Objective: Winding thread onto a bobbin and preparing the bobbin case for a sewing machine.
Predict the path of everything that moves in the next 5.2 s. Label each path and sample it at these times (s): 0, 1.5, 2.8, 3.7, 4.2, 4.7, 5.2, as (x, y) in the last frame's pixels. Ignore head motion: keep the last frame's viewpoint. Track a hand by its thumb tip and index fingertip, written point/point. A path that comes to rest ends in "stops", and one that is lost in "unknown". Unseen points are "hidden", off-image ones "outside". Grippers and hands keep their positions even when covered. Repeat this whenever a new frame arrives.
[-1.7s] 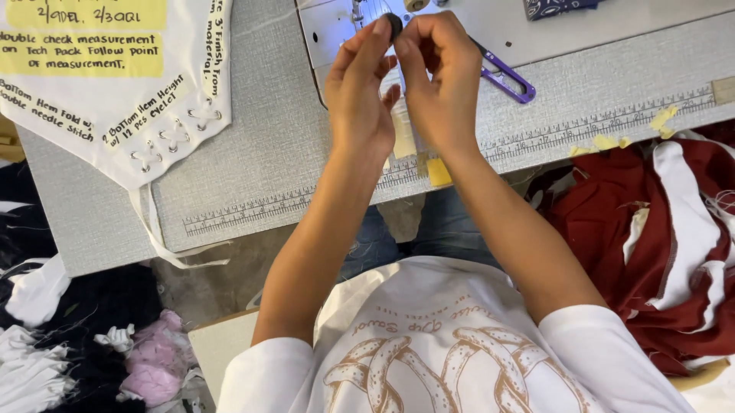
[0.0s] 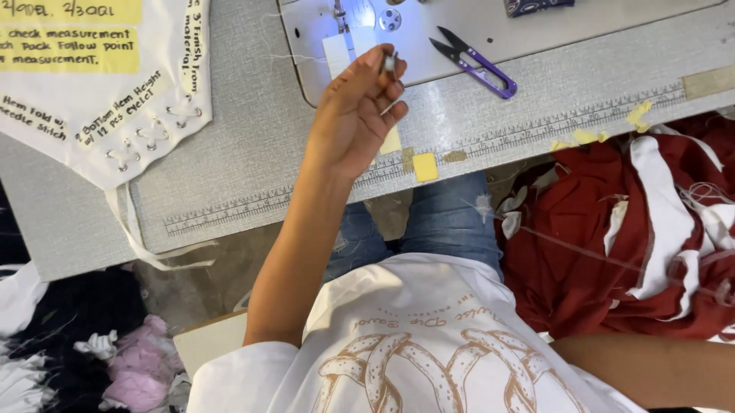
black bobbin with white thread: (388, 63) (409, 187) (453, 216) (371, 203) (358, 177) (380, 118) (434, 105)
purple thread snips: (475, 63) (488, 191) (509, 201) (417, 225) (424, 198) (461, 104) (461, 104)
left hand: (374, 56)/(387, 50) (397, 194)/(402, 171) unknown
right hand: outside/(715, 316) (496, 187)/(471, 138) (477, 213)/(456, 205) (396, 230)/(389, 216) (403, 202)/(392, 185) (391, 148)/(380, 107) (420, 124)/(430, 77)

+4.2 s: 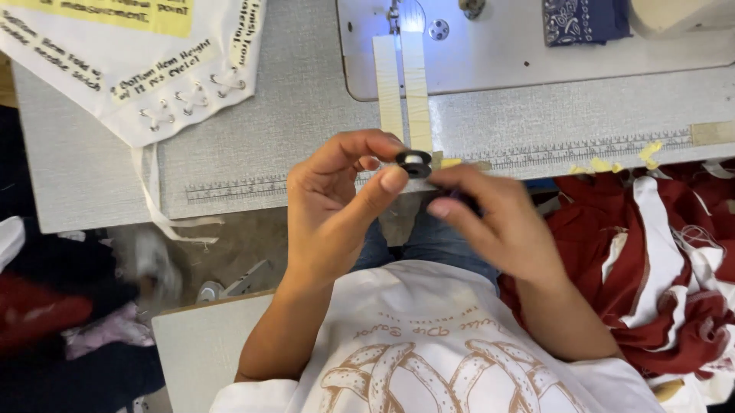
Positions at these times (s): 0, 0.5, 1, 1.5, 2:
black bobbin with white thread: (413, 163) (430, 116) (492, 108) (512, 65) (523, 53)
purple thread snips: (456, 198) (510, 114) stops
left hand: (405, 175)/(401, 160) (426, 126)/(408, 97) (481, 87)/(494, 85) (513, 64)/(512, 13) (513, 68)/outside
right hand: (435, 200)/(424, 183) (435, 147)/(437, 104) (477, 123)/(495, 81) (522, 97)/(533, 37) (520, 90)/(521, 86)

